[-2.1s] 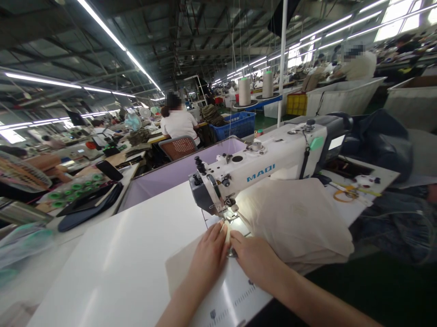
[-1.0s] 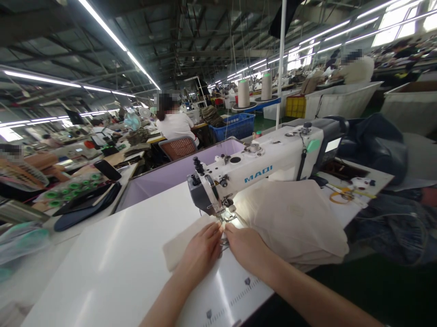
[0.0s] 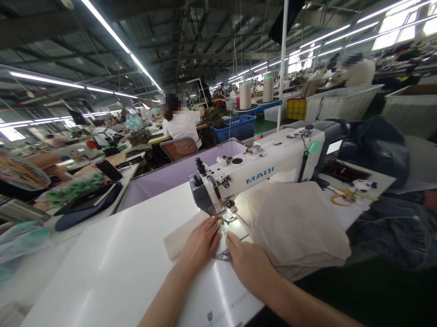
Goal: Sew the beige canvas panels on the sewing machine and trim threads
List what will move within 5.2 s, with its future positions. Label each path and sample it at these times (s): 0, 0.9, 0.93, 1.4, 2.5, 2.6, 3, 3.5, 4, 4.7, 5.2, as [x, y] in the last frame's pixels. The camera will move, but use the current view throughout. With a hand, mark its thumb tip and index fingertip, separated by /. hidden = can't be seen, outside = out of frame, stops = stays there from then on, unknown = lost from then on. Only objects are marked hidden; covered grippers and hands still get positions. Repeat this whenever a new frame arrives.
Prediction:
beige canvas panel: [188, 236] [196, 239] [197, 247] [213, 255] [197, 260] [195, 257] [196, 254] [196, 254] [197, 253] [192, 232] [191, 228]
metal thread snips: [224, 256] [233, 248] [235, 246] [244, 237] [235, 260] [233, 258] [232, 254] [233, 255] [234, 261] [225, 241] [224, 255]
left hand: [220, 233]/[223, 222] [203, 231]/[215, 225] [201, 233]/[211, 228] [186, 256]/[184, 262] [224, 248]/[230, 232] [224, 246]/[229, 229] [224, 243]/[228, 226] [224, 241]/[227, 225] [226, 259]/[235, 244] [219, 234]/[225, 228] [219, 230]/[223, 224]
right hand: [233, 249]/[227, 240] [241, 249]/[227, 236] [243, 248]/[228, 235] [251, 241]/[237, 241] [246, 257]/[236, 255] [245, 254]/[235, 254] [243, 248]/[234, 249] [243, 250]/[234, 250] [245, 258]/[232, 248] [235, 238]/[229, 240] [236, 252]/[230, 251]

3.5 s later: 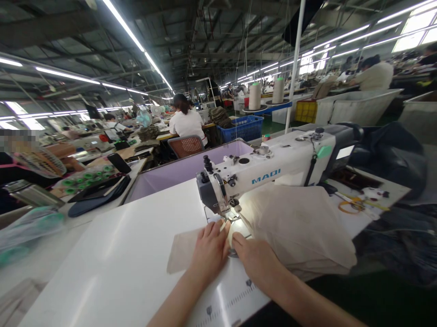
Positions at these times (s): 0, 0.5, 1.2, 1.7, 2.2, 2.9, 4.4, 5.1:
beige canvas panel: [198, 249] [199, 248] [195, 227] [195, 223] [194, 224] [227, 283] [229, 270] [224, 250]
metal thread snips: [234, 253] [235, 259] [226, 239] [225, 252] [226, 254] [233, 257] [235, 260] [230, 247]
left hand: [226, 239]/[230, 224] [227, 257]/[236, 242] [222, 231]/[227, 226] [221, 227]/[226, 222] [220, 226]/[224, 220] [224, 239]/[231, 232] [225, 259]/[234, 241] [221, 241]/[228, 231]
right hand: [245, 249]/[235, 248] [246, 257]/[233, 246] [237, 237]/[231, 238] [237, 250]/[231, 248] [233, 255]/[232, 251] [239, 257]/[231, 249] [246, 256]/[235, 250] [239, 241]/[232, 240]

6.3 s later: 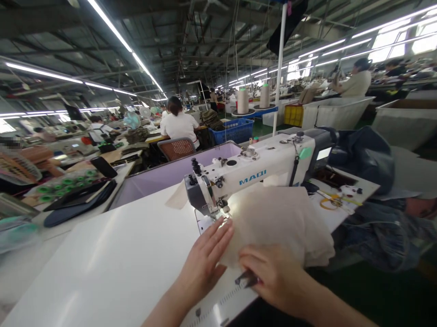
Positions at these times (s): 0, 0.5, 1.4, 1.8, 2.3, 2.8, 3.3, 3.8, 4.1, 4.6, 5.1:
beige canvas panel: [263, 232] [202, 289] [201, 263] [201, 260] [201, 259] [202, 260] [202, 259] [202, 259] [200, 266] [201, 266] [204, 257]
metal thread snips: [249, 278] [244, 311] [227, 266] [225, 258] [224, 253] [225, 254] [225, 254] [225, 252] [227, 254] stops
left hand: [223, 255]/[236, 231] outside/[175, 294] [175, 266]/[176, 275] [175, 265]/[174, 276] [176, 265]/[174, 276] [178, 263]/[176, 274] [177, 263]/[176, 273] [177, 264]/[176, 273] [172, 260]/[167, 276] [174, 264]/[169, 278] [185, 256]/[187, 253]
right hand: [247, 273]/[246, 276] [249, 318]/[228, 292] [235, 272]/[222, 261] [232, 263]/[223, 262] [231, 259]/[224, 259] [231, 260]/[224, 259] [231, 259]/[224, 259] [232, 257]/[225, 257] [233, 258]/[228, 259] [235, 258]/[229, 259] [229, 258]/[227, 258]

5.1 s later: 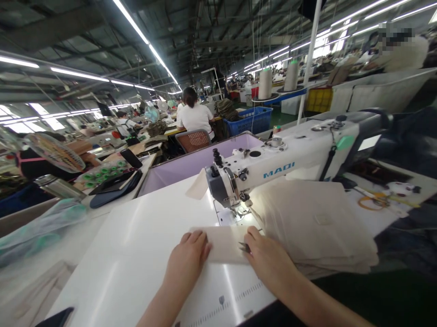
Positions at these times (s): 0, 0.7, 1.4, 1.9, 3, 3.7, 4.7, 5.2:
beige canvas panel: [224, 245] [226, 222] [226, 221] [225, 222] [215, 209] [214, 243] [205, 228] [203, 222]
metal thread snips: [245, 247] [238, 247] [237, 243] [239, 246] [238, 245] [243, 249] [237, 235] [237, 242]
left hand: [206, 242]/[207, 240] [227, 210]/[227, 204] [227, 208]/[227, 203] [234, 239]/[243, 232] [229, 226]/[234, 216] [236, 253]/[249, 239] [231, 231]/[237, 222] [229, 224]/[234, 215]
right hand: [249, 249]/[247, 249] [242, 252]/[239, 236] [239, 245]/[239, 237] [243, 246]/[238, 236] [244, 244]/[238, 235] [254, 248]/[245, 244] [249, 235]/[243, 232] [251, 241]/[243, 236]

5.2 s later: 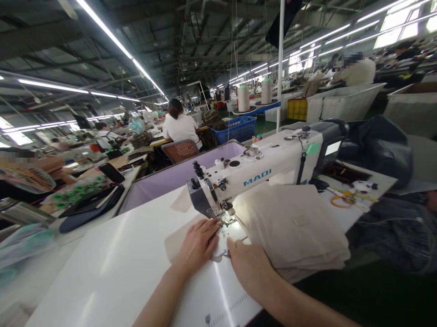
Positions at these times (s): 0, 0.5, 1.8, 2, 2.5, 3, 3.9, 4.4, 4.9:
beige canvas panel: [189, 237] [189, 238] [207, 268] [195, 273] [195, 265] [195, 259] [195, 256] [196, 251] [191, 234]
metal thread snips: [225, 254] [225, 258] [232, 272] [235, 277] [234, 266] [232, 259] [233, 261] [231, 260] [225, 245]
left hand: [217, 236]/[222, 226] [217, 237]/[222, 226] [188, 257]/[182, 263] [209, 263]/[214, 256] [224, 247]/[228, 233] [224, 242]/[227, 228] [224, 247]/[228, 233] [225, 261]/[234, 249] [219, 239]/[225, 234]
right hand: [239, 252]/[231, 247] [239, 256]/[229, 250] [240, 278]/[220, 263] [242, 280]/[224, 273] [244, 261]/[233, 258] [244, 256]/[234, 255] [242, 259]/[233, 257] [243, 258]/[233, 257] [235, 244]/[229, 246]

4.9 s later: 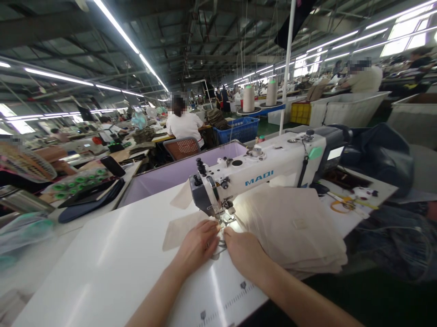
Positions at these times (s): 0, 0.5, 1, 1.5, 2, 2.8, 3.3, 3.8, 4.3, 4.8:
beige canvas panel: [190, 231] [188, 228] [187, 235] [226, 278] [224, 274] [218, 255] [207, 241] hidden hidden hidden
beige canvas panel: [292, 224] [292, 224] [292, 224] [292, 224] [292, 224] [292, 224] [292, 224] [281, 228] [285, 235] [218, 299]
metal thread snips: [223, 243] [222, 256] [222, 257] [231, 266] [229, 265] [224, 247] [238, 274] [282, 253] [266, 271] [254, 317]
left hand: [217, 237]/[223, 232] [216, 235]/[223, 227] [216, 235]/[220, 228] [220, 253]/[230, 245] [221, 255]/[227, 243] [216, 240]/[222, 230] [209, 262]/[214, 250] [199, 238]/[202, 228] [222, 259]/[230, 236] [175, 325]/[192, 304]
right hand: [233, 243]/[226, 244] [237, 255]/[224, 242] [236, 256]/[224, 243] [243, 263]/[230, 254] [242, 262]/[230, 256] [235, 245]/[227, 245] [248, 278]/[232, 270] [284, 259]/[271, 248] [271, 271]/[259, 271] outside/[233, 308]

